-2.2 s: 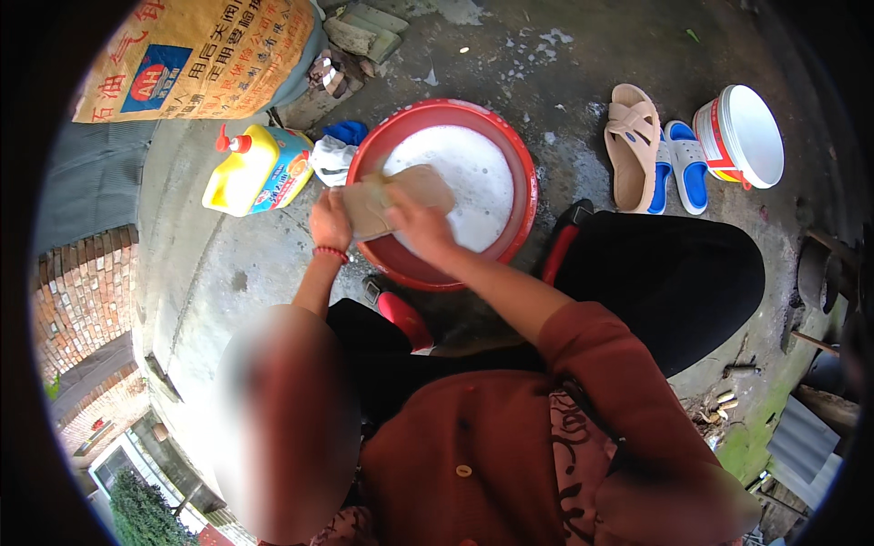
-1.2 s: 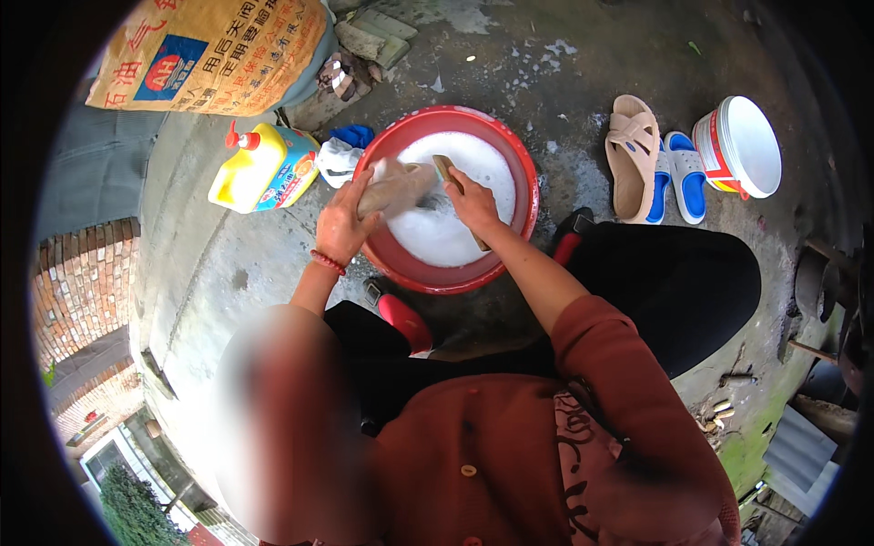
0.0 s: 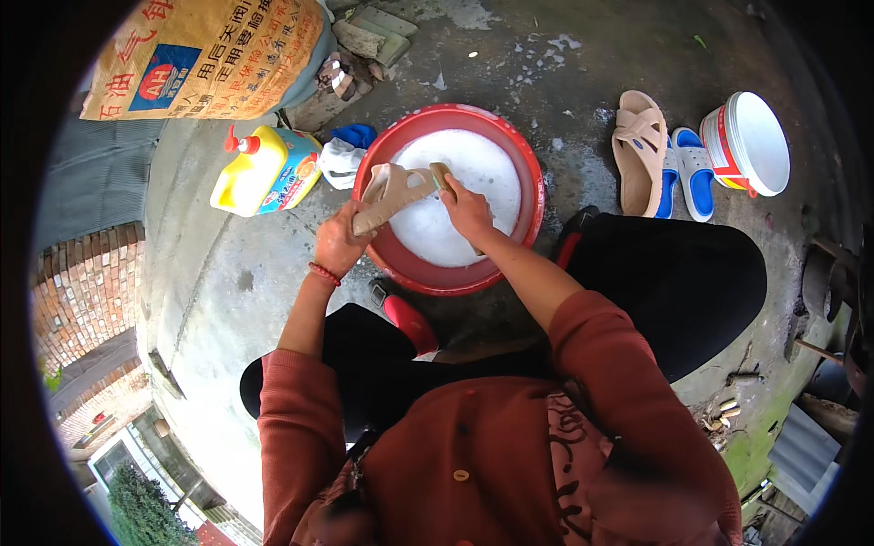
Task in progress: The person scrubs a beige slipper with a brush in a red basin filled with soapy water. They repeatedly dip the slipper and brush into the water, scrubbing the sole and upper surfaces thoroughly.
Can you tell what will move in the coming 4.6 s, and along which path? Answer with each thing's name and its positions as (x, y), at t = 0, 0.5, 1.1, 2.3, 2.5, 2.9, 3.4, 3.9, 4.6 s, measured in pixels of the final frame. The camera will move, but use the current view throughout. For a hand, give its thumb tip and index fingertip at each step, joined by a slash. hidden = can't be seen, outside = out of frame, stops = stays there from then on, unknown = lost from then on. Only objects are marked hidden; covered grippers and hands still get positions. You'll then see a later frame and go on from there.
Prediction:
beige cross-strap slipper: (395, 194) (397, 190) (439, 205) (476, 217) (475, 226) (475, 221) (477, 224) (476, 233) (470, 226)
wooden scrub brush: (445, 188) (453, 161) (474, 144) (467, 179) (459, 208) (446, 187) (436, 190) (438, 200) (452, 185)
left hand: (374, 233)/(366, 210) (381, 230)/(373, 205) (445, 269)/(441, 238) (467, 187)/(470, 187) (442, 188)/(456, 186) (423, 192)/(461, 173) (411, 196)/(455, 173) (406, 205)/(453, 178) (400, 206)/(443, 178)
right hand: (433, 194)/(436, 177) (448, 167)/(456, 150) (470, 149)/(480, 130) (472, 196)/(483, 172) (465, 225)/(470, 198) (450, 198)/(451, 177) (441, 202)/(438, 180) (445, 214)/(444, 191) (460, 203)/(458, 179)

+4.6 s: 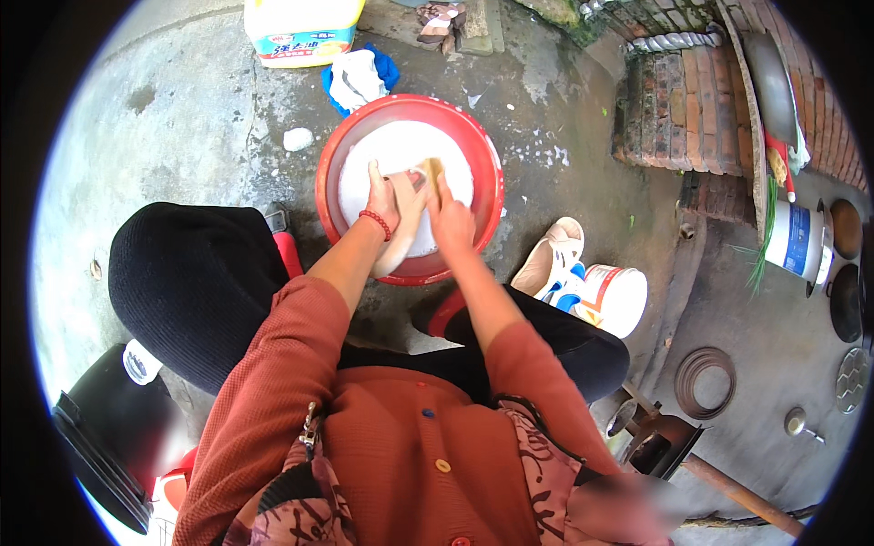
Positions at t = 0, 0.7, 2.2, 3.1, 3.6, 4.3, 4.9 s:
beige cross-strap slipper: (407, 221) (414, 220) (376, 216) stops
wooden scrub brush: (433, 183) (457, 195) (443, 200) (424, 184) (404, 183) (419, 188) (401, 184)
left hand: (369, 158)/(416, 167) (421, 168)/(426, 179) (406, 185)/(417, 195) (407, 200)/(410, 203) stops
right hand: (428, 202)/(438, 182) (455, 199)/(463, 187) (436, 205)/(443, 195) (423, 189)/(426, 182) (409, 191)/(408, 180) (421, 198)/(427, 186) (411, 193)/(408, 179)

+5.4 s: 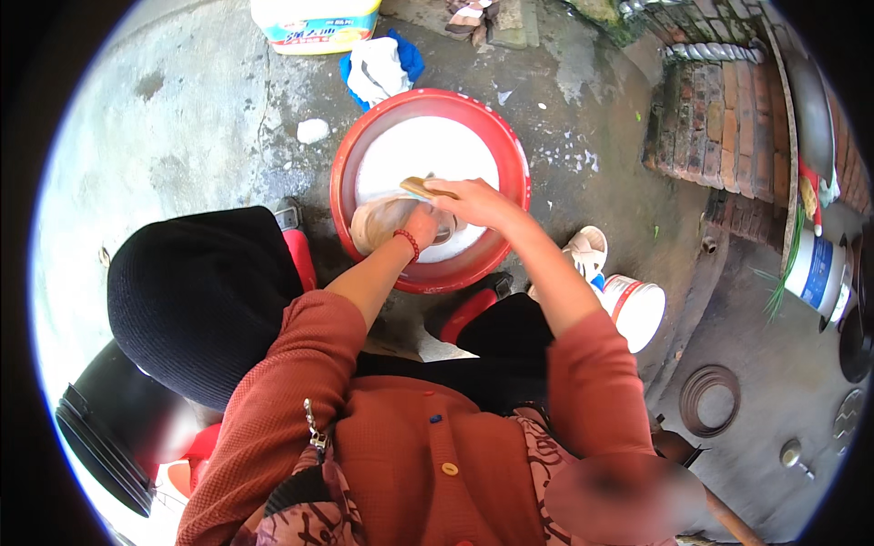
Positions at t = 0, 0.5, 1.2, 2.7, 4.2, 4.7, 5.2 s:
beige cross-strap slipper: (396, 218) (403, 216) (409, 208) (417, 186) (499, 184) (481, 177) (475, 172)
wooden scrub brush: (423, 190) (408, 192) (481, 188) (489, 192) (517, 173) (531, 163) (517, 160)
left hand: (440, 210)/(443, 203) (451, 214)/(453, 202) (449, 200)/(446, 202) (429, 166)/(432, 162) (483, 201)/(497, 168) (474, 198)/(484, 167) (476, 188)/(483, 159)
right hand: (428, 201)/(421, 184) (423, 201)/(419, 184) (481, 195)/(489, 180) (488, 200)/(498, 187) (526, 177)/(520, 165) (521, 179)/(529, 161) (505, 194)/(514, 167)

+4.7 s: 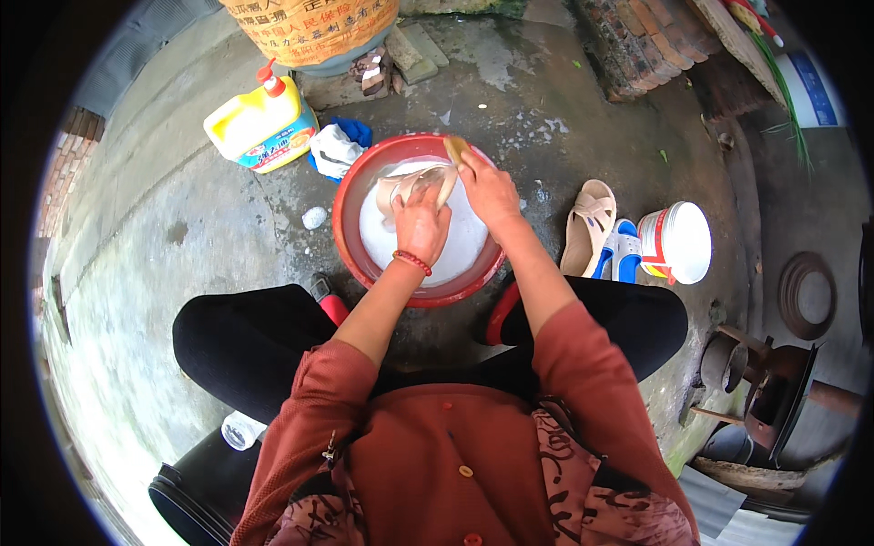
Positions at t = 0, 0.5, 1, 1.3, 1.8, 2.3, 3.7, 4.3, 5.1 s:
beige cross-strap slipper: (414, 187) (403, 187) (414, 189) (437, 145) (276, 187) (283, 230) stops
beige cross-strap slipper: (589, 228) (589, 228) (589, 228) (589, 228) (589, 228) (580, 231) (409, 223) (380, 233) (387, 248)
wooden scrub brush: (459, 156) (436, 159) (457, 167) (502, 160) (589, 174) (599, 221) (414, 179) (441, 204) (420, 209)
left hand: (439, 209)/(434, 181) (433, 200)/(427, 176) (436, 216)/(437, 194) (450, 187)/(455, 154) (307, 167)/(305, 158) (326, 186)/(315, 166) (387, 252)/(386, 223) (366, 248)/(358, 227) (375, 253)/(372, 244)
right hand: (456, 172)/(460, 155) (441, 189)/(440, 166) (458, 193)/(458, 176) (498, 172)/(508, 159) (571, 187)/(598, 183) (590, 237)/(604, 236) (412, 193)/(414, 181) (434, 207)/(437, 196) (427, 215)/(429, 202)

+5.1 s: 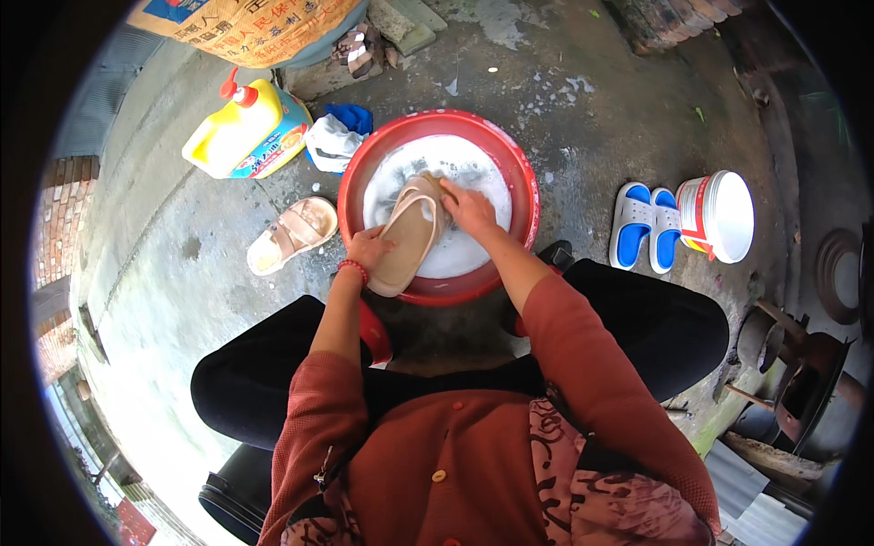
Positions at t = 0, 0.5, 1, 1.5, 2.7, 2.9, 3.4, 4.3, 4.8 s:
beige cross-strap slipper: (407, 235) (405, 224) (407, 213) (403, 218) (410, 229) (411, 227) (415, 226) (409, 192) (429, 214)
wooden scrub brush: (438, 190) (440, 183) (468, 192) (437, 169) (436, 190) (423, 178) (422, 173) (397, 202) (467, 198)
left hand: (393, 243)/(391, 232) (385, 227)/(394, 231) (384, 224)/(394, 227) (388, 220)/(397, 222) (395, 235)/(385, 217) (398, 235)/(388, 214) (404, 235)/(392, 215) (399, 220)/(391, 195) (418, 218)/(412, 209)
right hand: (447, 196)/(448, 180) (440, 204)/(442, 188) (469, 198)/(475, 184) (438, 196)/(440, 176) (444, 198)/(443, 184) (435, 185)/(429, 172) (432, 179)/(429, 168) (415, 215)/(410, 193) (448, 215)/(477, 179)

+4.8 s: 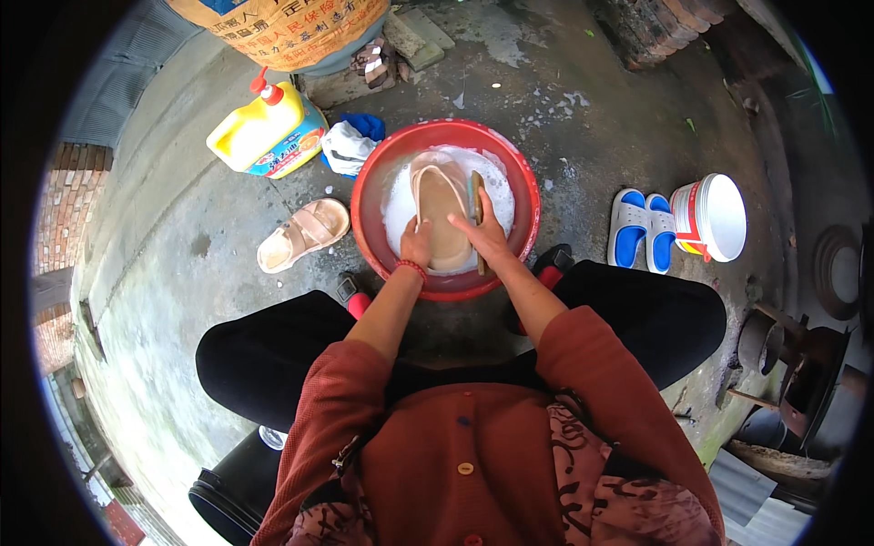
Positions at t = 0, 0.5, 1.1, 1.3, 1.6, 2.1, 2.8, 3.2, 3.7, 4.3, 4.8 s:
beige cross-strap slipper: (441, 212) (429, 203) (404, 200) (400, 204) (408, 204) (394, 206) (396, 207) (390, 212) (384, 210) (385, 211) (391, 211)
wooden scrub brush: (475, 202) (457, 176) (470, 189) (394, 173) (450, 170) (385, 181) (477, 186) (452, 197) (420, 190) (417, 192) (443, 182)
left hand: (428, 221)/(423, 214) (378, 170)/(360, 160) (375, 205)/(365, 183) (382, 199)/(373, 179) (383, 204)/(375, 186) (367, 206)/(364, 188) (358, 211)/(351, 196) (352, 215)/(343, 201) stops
right hand: (457, 216)/(485, 185) (469, 216)/(460, 164) (466, 193)/(472, 179) (407, 193)/(410, 171) (435, 179)/(436, 165) (415, 196)/(417, 180) (476, 194)/(482, 184) (447, 207)/(452, 197) (430, 198)/(432, 189) (429, 196)/(430, 185) (438, 192)/(441, 183)

